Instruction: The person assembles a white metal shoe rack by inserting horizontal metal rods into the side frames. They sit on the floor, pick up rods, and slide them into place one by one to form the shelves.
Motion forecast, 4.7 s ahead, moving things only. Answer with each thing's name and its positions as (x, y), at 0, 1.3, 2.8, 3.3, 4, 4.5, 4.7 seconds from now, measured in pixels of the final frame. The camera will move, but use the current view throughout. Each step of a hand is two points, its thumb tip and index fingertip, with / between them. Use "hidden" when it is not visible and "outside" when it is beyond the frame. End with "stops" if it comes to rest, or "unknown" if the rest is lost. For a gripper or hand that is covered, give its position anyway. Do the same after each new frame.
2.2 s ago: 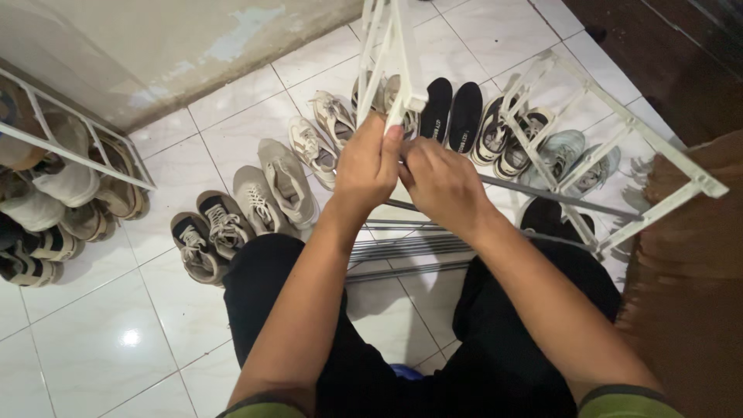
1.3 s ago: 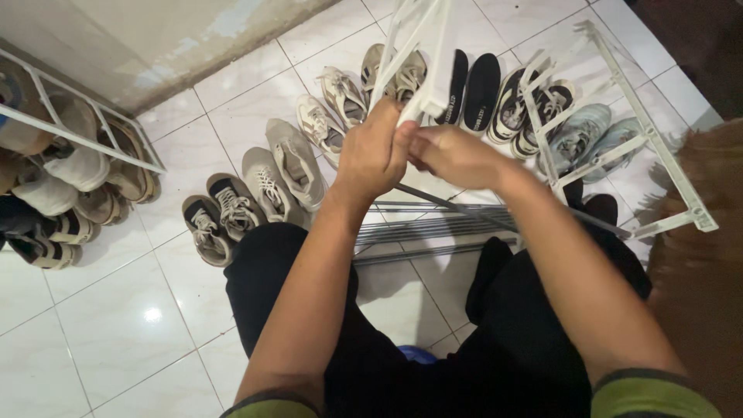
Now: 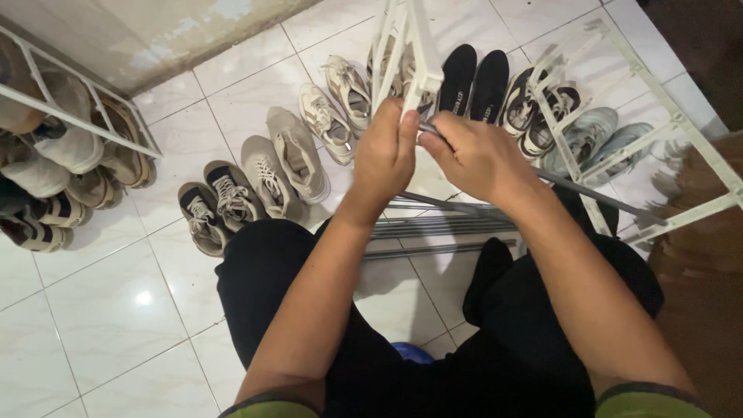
white ladder-shaped rack side frame: (404, 60) (344, 69) (355, 82) (377, 92) (388, 102) (377, 110) (373, 111)
white ladder-shaped rack side frame: (627, 134) (623, 147) (642, 147) (639, 127) (617, 128) stops
gray metal rod: (543, 175) (490, 148) (481, 145) (473, 164) (469, 187) (426, 188) (398, 202)
gray metal rod: (488, 215) (446, 196) (455, 195) (437, 204) (446, 218) (444, 220) (449, 223)
left hand: (412, 112)/(410, 109) (346, 83)/(343, 75) (434, 134)/(425, 111) (597, 188)/(602, 175) (607, 190)/(601, 190) (586, 189)/(547, 185) (543, 198)/(522, 193)
right hand: (423, 138)/(438, 137) (680, 172)/(653, 186) (703, 147)/(677, 164) (673, 158)/(689, 150) (638, 157)/(650, 163) (650, 155)/(658, 156) (648, 153)/(656, 155)

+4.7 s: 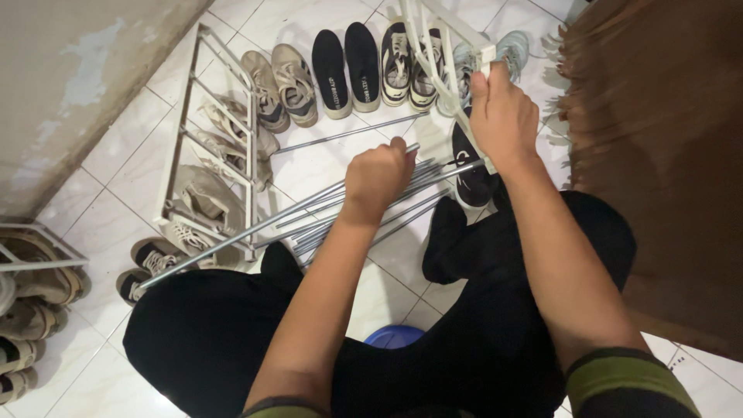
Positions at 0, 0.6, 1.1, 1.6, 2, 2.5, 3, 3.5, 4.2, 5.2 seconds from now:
white ladder-shaped rack side frame: (214, 142) (222, 148) (209, 176) (209, 176) (209, 176) (209, 176) (209, 176) (209, 176) (209, 176) (140, 41)
white ladder-shaped rack side frame: (450, 64) (434, 92) (424, 113) (424, 113) (424, 113) (424, 113) (424, 113) (424, 113) (424, 113) outside
gray metal rod: (282, 216) (289, 232) (270, 248) (368, 145) (356, 165) (355, 173) (344, 192) (348, 202) hidden hidden
gray metal rod: (366, 207) (379, 204) (370, 209) (361, 214) (361, 214) (361, 214) (361, 214) (361, 214) (354, 213) (366, 68)
left hand: (414, 155)/(395, 158) (361, 202)/(358, 191) (370, 204)/(353, 187) (240, 196)/(234, 201) (266, 196)/(257, 198) (290, 214)/(285, 215) (295, 225)/(292, 220) (294, 235)/(291, 230) (301, 252)/(291, 249) (194, 111)/(174, 106)
right hand: (476, 77)/(488, 75) (463, 163)/(476, 157) (391, 202)/(369, 180) (504, 113)/(514, 102) (449, 145)/(462, 137) (426, 153)/(436, 144) (403, 176)/(404, 173) (409, 181)/(408, 175) (342, 220)/(345, 213) (327, 94)/(353, 82)

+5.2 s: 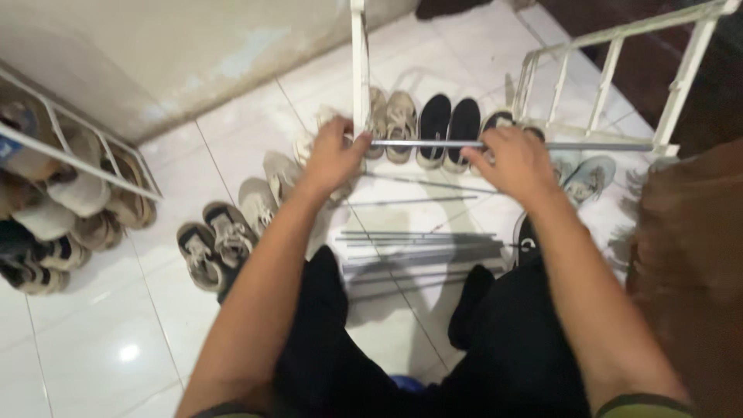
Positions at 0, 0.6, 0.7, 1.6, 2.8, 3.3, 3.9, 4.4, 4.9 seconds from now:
white ladder-shaped rack side frame: (361, 79) (348, 84) (355, 76) (409, 60) (344, 80) (338, 156) (323, 159) stops
white ladder-shaped rack side frame: (615, 81) (590, 99) (595, 111) (614, 149) (566, 178) (563, 162) (553, 144) (540, 159) (496, 128)
gray metal rod: (511, 145) (496, 148) (501, 153) (522, 183) (512, 174) (502, 192) (472, 200) (469, 185) (542, 168)
left hand: (368, 132)/(350, 124) (348, 120)/(347, 123) (351, 118)/(353, 119) (395, 126)/(398, 104) (366, 154)/(362, 127) (342, 212)/(342, 200) (331, 222)/(333, 217) (438, 210)/(434, 175) (456, 205)/(451, 171)
right hand: (466, 153)/(486, 152) (403, 156)/(411, 141) (399, 155)/(401, 140) (403, 153)/(414, 151) (458, 125)/(467, 142) (429, 149)/(447, 159) (389, 193)/(405, 195) (416, 140)/(434, 149) (609, 132)/(580, 151)

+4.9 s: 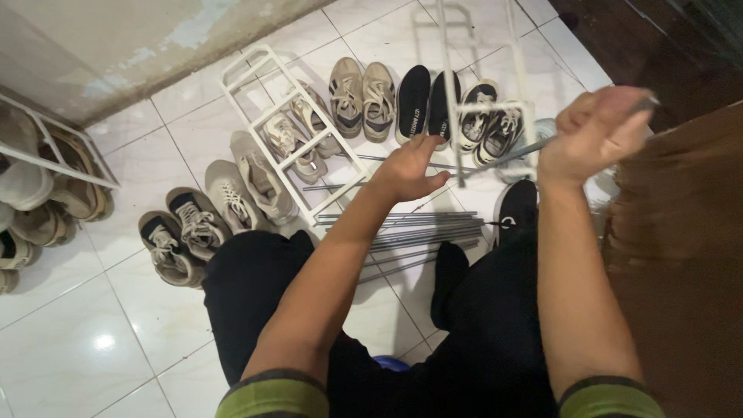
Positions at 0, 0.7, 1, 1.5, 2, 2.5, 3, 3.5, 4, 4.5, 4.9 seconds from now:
white ladder-shaped rack side frame: (488, 87) (408, 131) (362, 86) (384, 110) (404, 133) (391, 91) (344, 81) (301, 93) (278, 120) (273, 143) (280, 150)
gray metal rod: (546, 143) (563, 134) (531, 98) (544, 132) (562, 131) (557, 158) (566, 171) (496, 187) (438, 226) (433, 240) (413, 237)
left hand: (446, 179)/(440, 140) (388, 152)/(372, 147) (372, 137)/(368, 124) (397, 132)/(395, 118) (400, 126)/(407, 117) (403, 131)/(409, 126) (357, 110)/(366, 103) (328, 118)/(333, 116) (328, 162)/(326, 157) (329, 182)/(324, 177) (326, 212)/(318, 173)
right hand: (628, 100)/(589, 121) outside/(708, 123) (730, 91)/outside (429, 144)/(424, 114) (426, 140)/(423, 132) (410, 147)/(436, 145) (459, 133)/(487, 153) (428, 182)/(433, 177) (383, 223)/(384, 220) (378, 247)/(369, 240) (357, 240)/(352, 238)

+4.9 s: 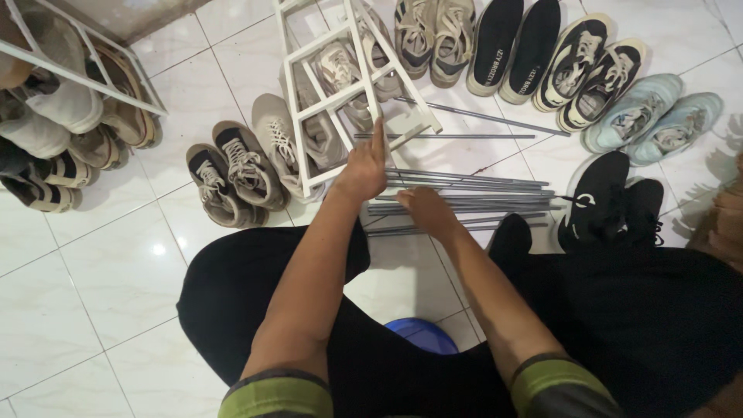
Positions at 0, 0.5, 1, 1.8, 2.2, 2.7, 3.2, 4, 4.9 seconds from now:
white ladder-shaped rack side frame: (334, 91) (334, 82) (331, 85) (341, 81) outside (455, 56) (576, 10) (572, 65) (411, 107)
left hand: (378, 168)/(375, 123) (342, 162)/(325, 143) (338, 177)/(335, 174) (333, 168)/(322, 169) (381, 133)/(373, 111) (441, 74)/(446, 77) (473, 47)/(477, 24) (482, 72)/(478, 112) (367, 133)/(375, 148)
right hand: (407, 202)/(401, 199) (418, 189)/(422, 179) (411, 155)/(417, 133) (398, 119)/(405, 124) (506, 69)/(511, 63) (463, 177)/(463, 165) (591, 91)/(640, 52) (684, 60)/(646, 77) (459, 223)/(455, 218)

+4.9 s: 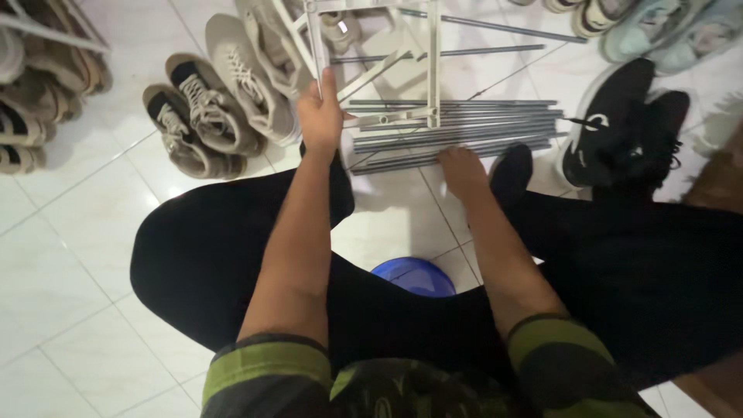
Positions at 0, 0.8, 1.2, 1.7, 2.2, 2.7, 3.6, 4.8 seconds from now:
white ladder-shaped rack side frame: (377, 29) (349, 29) (339, 24) outside outside outside outside outside
gray metal rod: (447, 161) (450, 161) (449, 157) (528, 57) (638, 26) (663, 31) (650, 71) (682, 43)
left hand: (326, 68)/(341, 86) (308, 83)/(324, 101) (296, 71)/(313, 91) outside outside outside outside outside
right hand: (448, 164)/(443, 158) (446, 168)/(441, 162) (446, 168)/(444, 159) (528, 70)/(537, 50) (602, 18)/(592, 7) (572, 30)/outside (561, 61)/(575, 66) (451, 45)/(479, 44)

